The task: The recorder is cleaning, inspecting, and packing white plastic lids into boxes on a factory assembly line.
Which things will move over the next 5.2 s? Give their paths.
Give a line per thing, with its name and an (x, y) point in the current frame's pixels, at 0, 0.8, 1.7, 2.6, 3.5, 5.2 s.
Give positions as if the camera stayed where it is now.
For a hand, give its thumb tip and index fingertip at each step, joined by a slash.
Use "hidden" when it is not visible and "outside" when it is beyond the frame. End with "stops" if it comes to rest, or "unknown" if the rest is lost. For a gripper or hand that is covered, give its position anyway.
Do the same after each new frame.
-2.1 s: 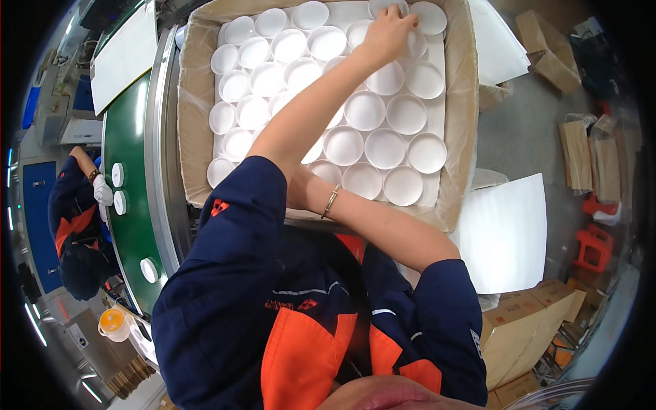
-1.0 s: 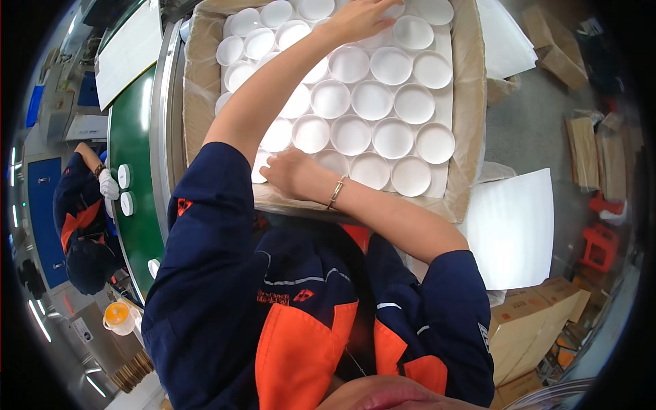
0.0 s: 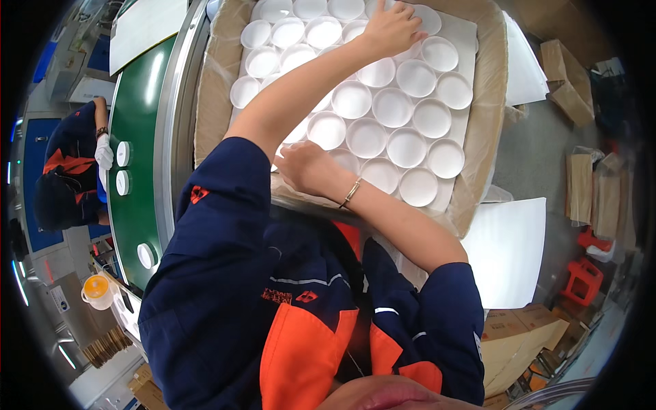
white plastic lid with blue logo: (146, 255) (139, 272) (128, 295) (461, 17) (472, 49) hidden
white foam sheet: (506, 252) (506, 252) (506, 252) (506, 252) (490, 246) (379, 56)
left hand: (425, 34)/(418, 20) (158, 263)/(149, 262) (141, 277)/(157, 272) (213, 249)/(213, 230) (276, 251)/(282, 231) (242, 117)/(250, 81)
right hand: (287, 172)/(286, 165) (297, 155)/(292, 147) (182, 249)/(180, 227) (464, 25)/(461, 21) (521, 239)/(539, 237) (604, 88)/(603, 74)

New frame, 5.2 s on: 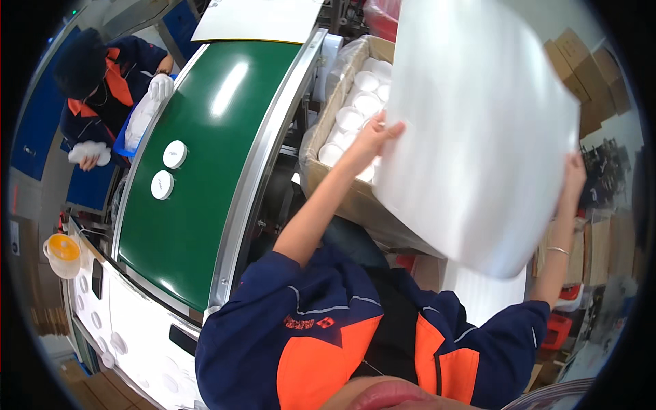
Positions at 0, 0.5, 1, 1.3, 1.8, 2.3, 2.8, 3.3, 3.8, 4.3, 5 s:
white foam sheet: (474, 128) (426, 131) (408, 130) (417, 128) (418, 132) (370, 153) stops
white plastic lid with blue logo: (175, 155) (175, 155) (175, 155) (175, 155) (181, 160) (178, 185) (183, 205) (173, 232) (179, 223) (168, 224) (164, 237)
white plastic lid with blue logo: (162, 184) (162, 184) (162, 184) (162, 184) (175, 199) (195, 219) (191, 253) (191, 253) (191, 253) (188, 257) (176, 264)
left hand: (408, 128)/(401, 110) (357, 122)/(363, 111) (342, 138)/(342, 117) (195, 168)/(168, 163) (194, 164)/(174, 160) (169, 193)/(207, 187) (176, 232)/(175, 227) (178, 352)/(173, 354) (145, 323)/(142, 320) (200, 255)/(191, 246) (203, 265)/(197, 261)
right hand: (573, 157)/(574, 150) (499, 147)/(503, 136) (407, 156)/(411, 133) (358, 119)/(363, 93) (357, 130)/(361, 107) (299, 179)/(290, 164) (203, 196)/(188, 179) (197, 216)/(189, 209) (200, 211)/(194, 199) (194, 218)/(181, 193) (191, 226)/(189, 223)

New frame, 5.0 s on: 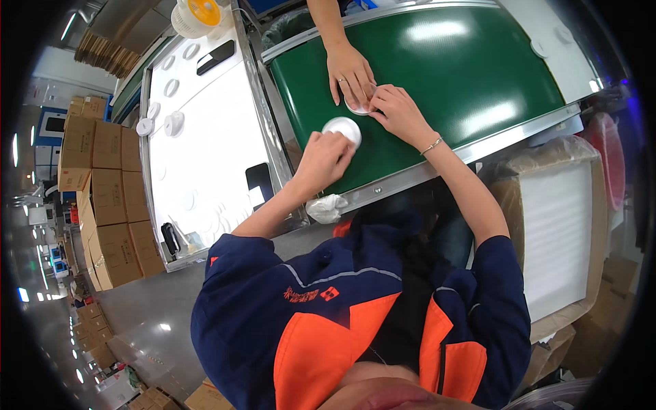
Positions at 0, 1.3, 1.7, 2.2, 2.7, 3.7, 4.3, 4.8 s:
white plastic lid with blue logo: (359, 100) (347, 111) (347, 111) (342, 119) (333, 116) (497, 135) (555, 198) (579, 221)
white plastic lid with blue logo: (341, 133) (311, 131) (307, 132) (306, 136) (349, 146) (478, 188) (530, 240) (542, 261)
left hand: (352, 153)/(351, 146) (348, 124)/(340, 117) (343, 127)/(335, 122) (337, 134)/(329, 129) (317, 128)/(309, 126) (442, 138)/(467, 139) (508, 187)/(522, 185) (527, 209)/(535, 199)
right hand: (374, 112)/(376, 108) (387, 107)/(382, 101) (389, 103)/(386, 102) (389, 102)/(386, 101) (387, 102)/(384, 101) (504, 196)/(478, 178) (541, 242)/(527, 226) (550, 264)/(531, 224)

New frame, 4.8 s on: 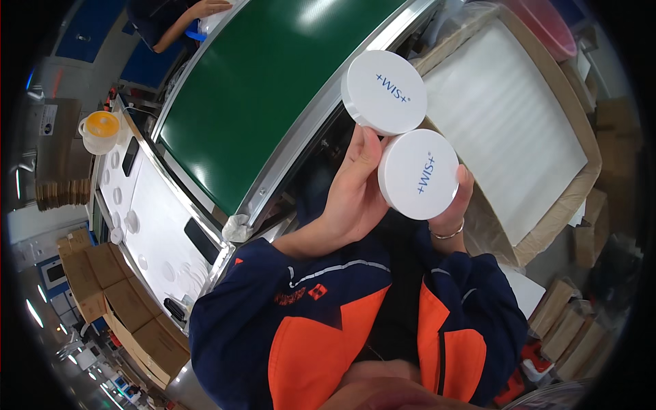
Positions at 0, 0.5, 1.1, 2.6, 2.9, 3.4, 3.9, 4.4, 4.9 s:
white plastic lid with blue logo: (384, 92) (431, 98) (430, 84) hidden hidden hidden hidden hidden hidden
white plastic lid with blue logo: (418, 174) (433, 183) (458, 137) hidden hidden hidden hidden hidden hidden
left hand: (358, 128)/(387, 104) (364, 129)/(409, 112) (439, 94)/(439, 99) (155, 226)/(143, 234) (135, 216)/(130, 223) (142, 222)/(137, 223) (134, 226)/(131, 226) (138, 225)/(131, 224) (141, 226)/(130, 223)
right hand: (468, 164)/(417, 132) (486, 185)/(437, 149) (493, 146)/(482, 127) (221, 177)/(211, 176) (174, 210)/(167, 210) (141, 213)/(129, 205) (125, 222)/(128, 223) stops

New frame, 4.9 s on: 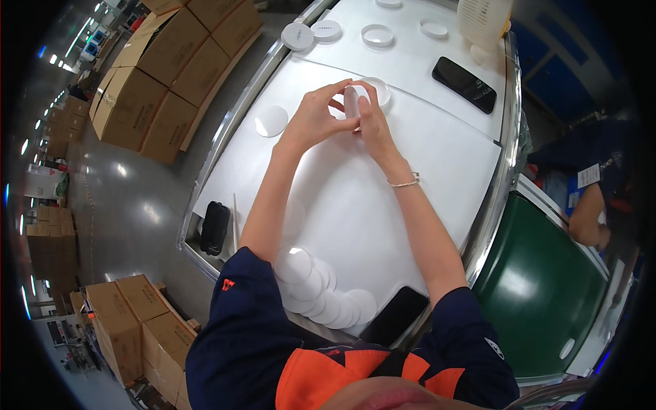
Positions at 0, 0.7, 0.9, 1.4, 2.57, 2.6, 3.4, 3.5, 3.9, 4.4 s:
white plastic lid: (354, 106) (357, 110) (358, 110) (357, 110) (350, 111) (350, 113) (340, 120) (341, 119) (330, 148) (330, 148)
white stick with sticky yellowish tip: (236, 221) (236, 221) (236, 221) (236, 221) (252, 108) (273, 99) (280, 188) (264, 186) (215, 181) (265, 186)
left hand: (360, 122)/(355, 86) (361, 123)/(360, 82) (363, 124)/(360, 83) (361, 125)/(352, 84) (280, 124)/(287, 129) (301, 113)/(304, 115) (270, 187)/(272, 178) (263, 183)/(266, 177) (227, 172)/(246, 176) (271, 194)/(280, 209)
right hand: (365, 95)/(354, 89) (365, 96)/(356, 88) (367, 96)/(357, 87) (365, 96)/(355, 89) (378, 88)/(346, 91) (375, 89)/(340, 92) (352, 94)/(333, 105) (354, 92)/(333, 108) (339, 116)/(333, 117) (357, 110)/(379, 78)

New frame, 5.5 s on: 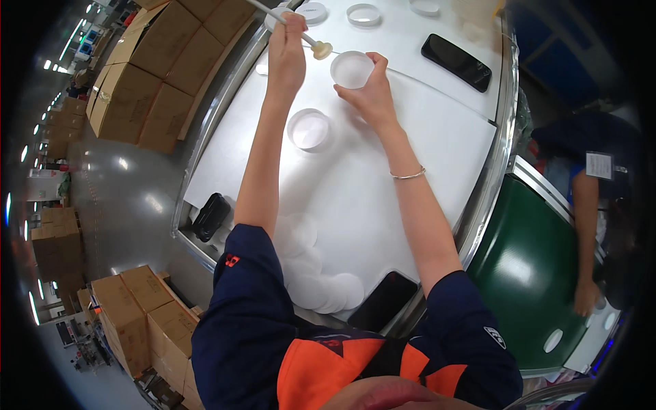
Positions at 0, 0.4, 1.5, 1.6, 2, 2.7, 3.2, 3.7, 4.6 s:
white plastic lid with blue logo: (276, 18) (276, 18) (276, 18) (276, 18) (278, 19) (389, 66) (379, 67) (380, 67) (394, 52)
white stick with sticky yellowish tip: (287, 25) (273, 35) (312, 258) (292, 195) outside (364, 22) (316, 52) (248, 89) (244, 219)
left hand: (298, 16)/(305, 30) (311, 35)/(314, 43) (307, 245)/(311, 242) (294, 201)/(300, 201) (288, 21)/(272, 23) (380, 43)/(384, 49) (366, 64)/(371, 67) (322, 82)/(328, 83) (274, 225)/(277, 231)
right hand: (339, 86)/(371, 55) (331, 91)/(363, 59) (337, 92)/(362, 60) (338, 92)/(364, 59) (340, 78)/(367, 47) (415, 55)/(378, 45) (406, 52)/(366, 46) (409, 51)/(368, 48) (390, 53)/(402, 46)

